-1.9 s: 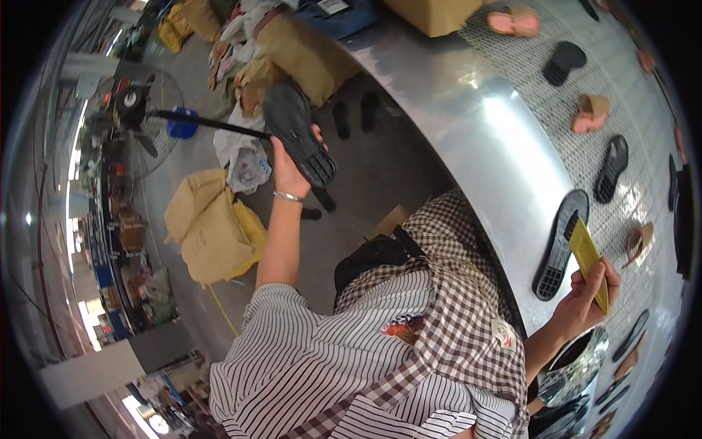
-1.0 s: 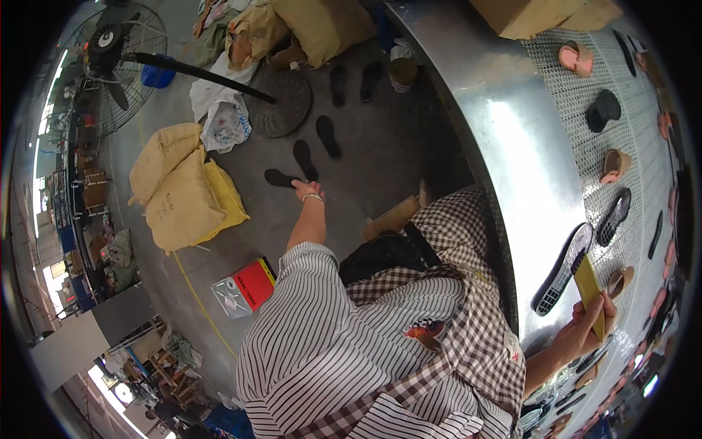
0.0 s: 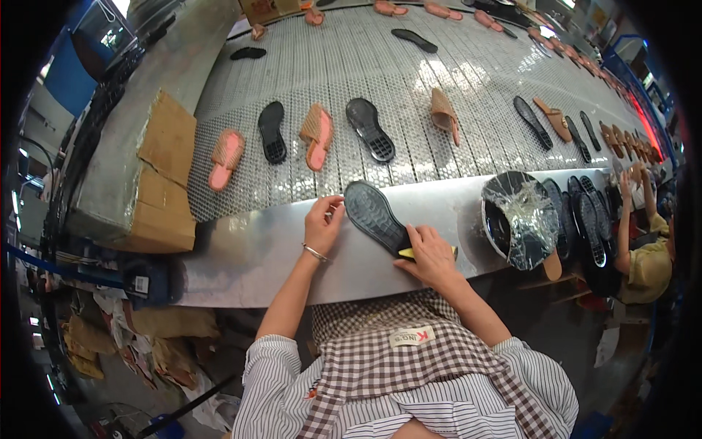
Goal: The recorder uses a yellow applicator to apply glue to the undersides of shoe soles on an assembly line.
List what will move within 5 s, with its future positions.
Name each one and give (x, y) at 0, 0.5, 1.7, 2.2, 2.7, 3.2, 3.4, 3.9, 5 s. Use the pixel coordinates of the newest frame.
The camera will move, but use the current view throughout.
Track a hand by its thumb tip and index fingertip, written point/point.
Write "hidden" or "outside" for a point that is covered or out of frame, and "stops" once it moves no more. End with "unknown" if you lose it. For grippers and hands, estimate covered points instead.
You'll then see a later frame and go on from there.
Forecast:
yellow glue brush: (422, 252) (416, 255) (401, 197) (366, 251) (422, 249) (426, 240) (434, 181) (414, 250) (415, 237)
black shoe sole: (381, 223) (381, 223) (381, 223) (381, 223) (375, 225) (394, 202) (407, 151) (423, 138) (423, 138)
black shoe sole: (370, 130) (370, 130) (371, 121) (319, 186) (261, 258) (255, 266) (258, 264) (263, 273) (258, 269)
black shoe sole: (272, 132) (272, 132) (272, 132) (272, 132) (272, 132) (272, 132) (272, 132) (272, 132) (294, 131)
left hand: (339, 209)/(339, 203) (313, 204)/(313, 199) (312, 204)/(315, 199) (306, 190)/(306, 185) (225, 237)/(261, 224) (221, 256)/(249, 243) (221, 254)/(249, 240) (239, 245)/(225, 233) (305, 148)/(281, 135)
right hand: (400, 262)/(412, 226) (395, 265)/(408, 229) (407, 142)/(378, 146) (381, 185)/(335, 203) (392, 263)/(408, 225) (403, 243)/(423, 221) (409, 183)/(437, 165) (390, 254)/(400, 235) (387, 245)/(388, 244)

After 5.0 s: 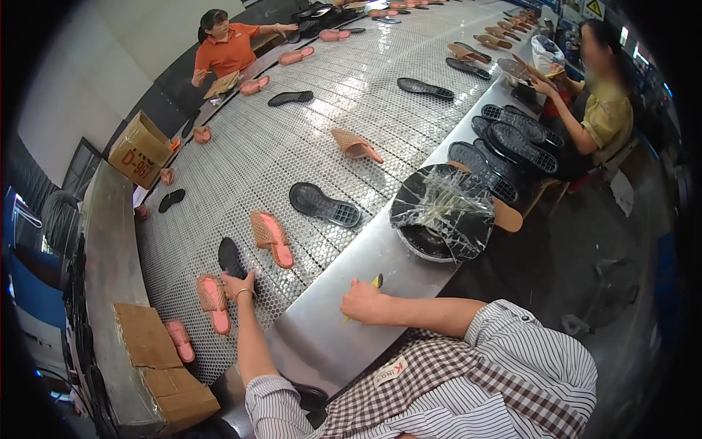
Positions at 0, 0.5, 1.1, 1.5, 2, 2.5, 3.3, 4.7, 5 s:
yellow glue brush: (373, 288) (369, 289) (368, 294) (367, 298) (368, 297) (364, 303) (361, 301) (353, 301) (351, 301)
black shoe sole: (308, 395) (308, 395) (308, 395) (308, 395) (308, 395) (308, 395) (219, 431) (241, 426) (241, 426)
black shoe sole: (231, 261) (240, 318) (288, 345) (301, 340) (304, 341) (271, 385) (235, 407) (237, 425) (237, 425)
left hand: (246, 275)/(222, 276) (269, 342)/(231, 331) (315, 364)/(279, 363) (326, 358)/(287, 359) (331, 363)/(289, 365) (306, 394)/(268, 401) (258, 422)/(231, 421) (236, 363)/(236, 365) (236, 365)/(238, 365)
right hand: (355, 311)/(356, 309) (356, 313)/(358, 311) (355, 315)/(355, 308) (357, 306)/(359, 303) (368, 313)/(354, 290) (366, 315)/(355, 295) (368, 314)/(352, 292) (359, 319)/(354, 301) (347, 321)/(349, 309)

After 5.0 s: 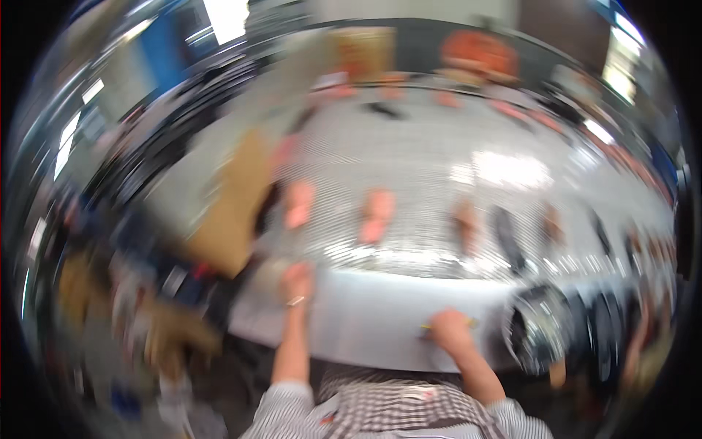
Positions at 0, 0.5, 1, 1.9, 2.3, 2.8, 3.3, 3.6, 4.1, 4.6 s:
yellow glue brush: (448, 325) (462, 323) (475, 331) (479, 333) (476, 332) (470, 335) (467, 334) (469, 335) (571, 345) (553, 343)
black shoe sole: (267, 209) (267, 209) (267, 209) (298, 213) (291, 220) (290, 311) (286, 312) (287, 297) (289, 310) (401, 301)
left hand: (302, 268)/(301, 270) (318, 269)/(311, 270) (329, 270)/(326, 269) (305, 241)/(284, 235) (298, 252)/(273, 238) (305, 352)/(272, 338) (303, 353)/(270, 340) (303, 325)/(270, 312) (349, 330)/(334, 315) (449, 298)/(474, 312)
right hand: (428, 335)/(439, 329) (437, 327)/(437, 326) (462, 335)/(465, 335) (464, 345)/(472, 335) (460, 345)/(471, 329) (459, 345)/(469, 329) (459, 344)/(468, 324) (459, 343)/(466, 329) (576, 338)/(566, 339) (554, 341)/(555, 339)

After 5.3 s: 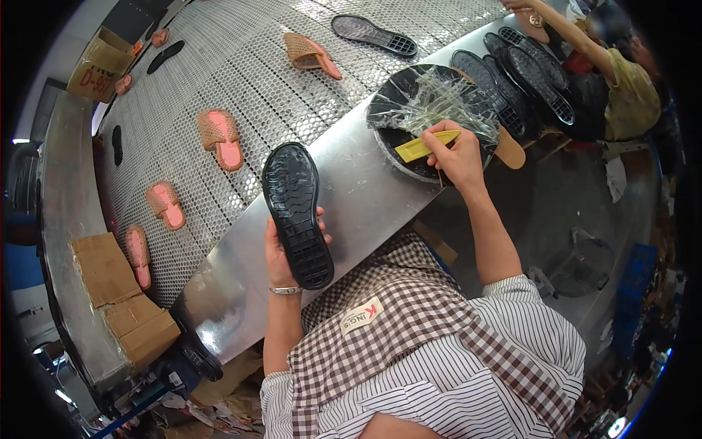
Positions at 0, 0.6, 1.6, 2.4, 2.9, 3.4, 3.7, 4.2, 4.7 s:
yellow glue brush: (424, 145) (327, 175) (291, 262) (277, 317) (293, 209) (407, 161) (412, 163) (348, 197) (308, 202)
black shoe sole: (297, 215) (301, 239) (273, 225) (292, 199) (281, 246) (246, 248) (251, 246) (259, 255) (263, 261)
left hand: (268, 218)/(303, 199) (266, 244)/(305, 225) (250, 218)/(273, 201) (283, 234)/(310, 231) (249, 238)/(289, 223) (252, 269)/(220, 232) (262, 268)/(220, 237) (283, 275)/(233, 256) (295, 277)/(240, 263)
right hand: (424, 134)/(425, 139) (333, 165)/(332, 162) (286, 254)/(289, 254) (284, 306)/(282, 295) (299, 222)/(292, 212) (404, 155)/(407, 149) (408, 155)/(410, 152) (355, 180)/(355, 180) (308, 192)/(309, 189)

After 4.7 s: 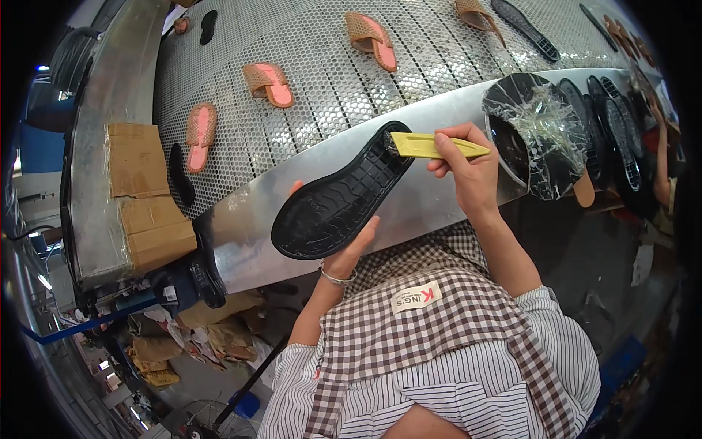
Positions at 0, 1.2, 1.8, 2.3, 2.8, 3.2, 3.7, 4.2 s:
yellow glue brush: (434, 146) (349, 194) (346, 193) (357, 153) (352, 138) (368, 131) (347, 135) (315, 239)
black shoe sole: (341, 193) (329, 160) (360, 163) (331, 177) (342, 189) (347, 192) (342, 191) (299, 190)
left hand: (370, 221)/(313, 187) (388, 186)/(358, 167) (395, 189)/(384, 177) (318, 196)/(328, 156) (293, 195)/(356, 174) (298, 192)/(361, 182) (292, 182)/(353, 174) (249, 194)/(290, 170)
right hand: (441, 136)/(438, 135) (348, 183)/(349, 185) (336, 188)/(340, 188) (351, 144)/(352, 143) (350, 125)/(352, 128) (365, 126)/(366, 125) (344, 130)/(344, 128) (339, 238)/(333, 233)

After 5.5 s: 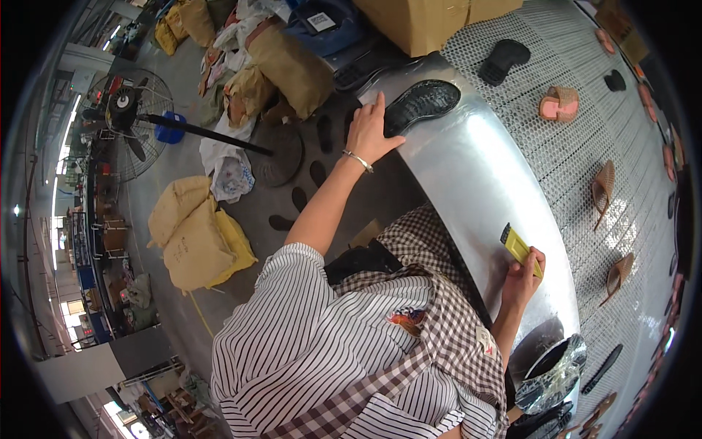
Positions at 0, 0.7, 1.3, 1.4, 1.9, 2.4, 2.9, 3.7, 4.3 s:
yellow glue brush: (520, 250) (508, 210) (498, 203) (496, 201) (496, 206) (504, 208) (525, 231) (563, 348) (545, 375)
black shoe sole: (411, 109) (295, 187) (261, 225) (249, 210) (249, 210) (249, 210) (249, 210) hidden hidden
black shoe sole: (503, 61) (503, 61) (503, 61) (503, 61) (503, 61) (503, 61) (503, 61) (537, 83) (535, 123)
left hand: (401, 142)/(378, 90) (297, 205)/(269, 202) (259, 223)/(243, 245) (241, 214)/(225, 238) (274, 244)/(279, 251) (299, 236)/(301, 242) (350, 158)/(348, 158) (534, 112)/(524, 81) (538, 125)/(537, 119)
right hand: (534, 254)/(533, 250) (527, 213)/(523, 206) (519, 204)/(512, 198) (516, 203)/(509, 198) (518, 207)/(510, 202) (526, 210)/(519, 204) (542, 234)/(538, 229) (565, 359)/(564, 356) (549, 376)/(548, 375)

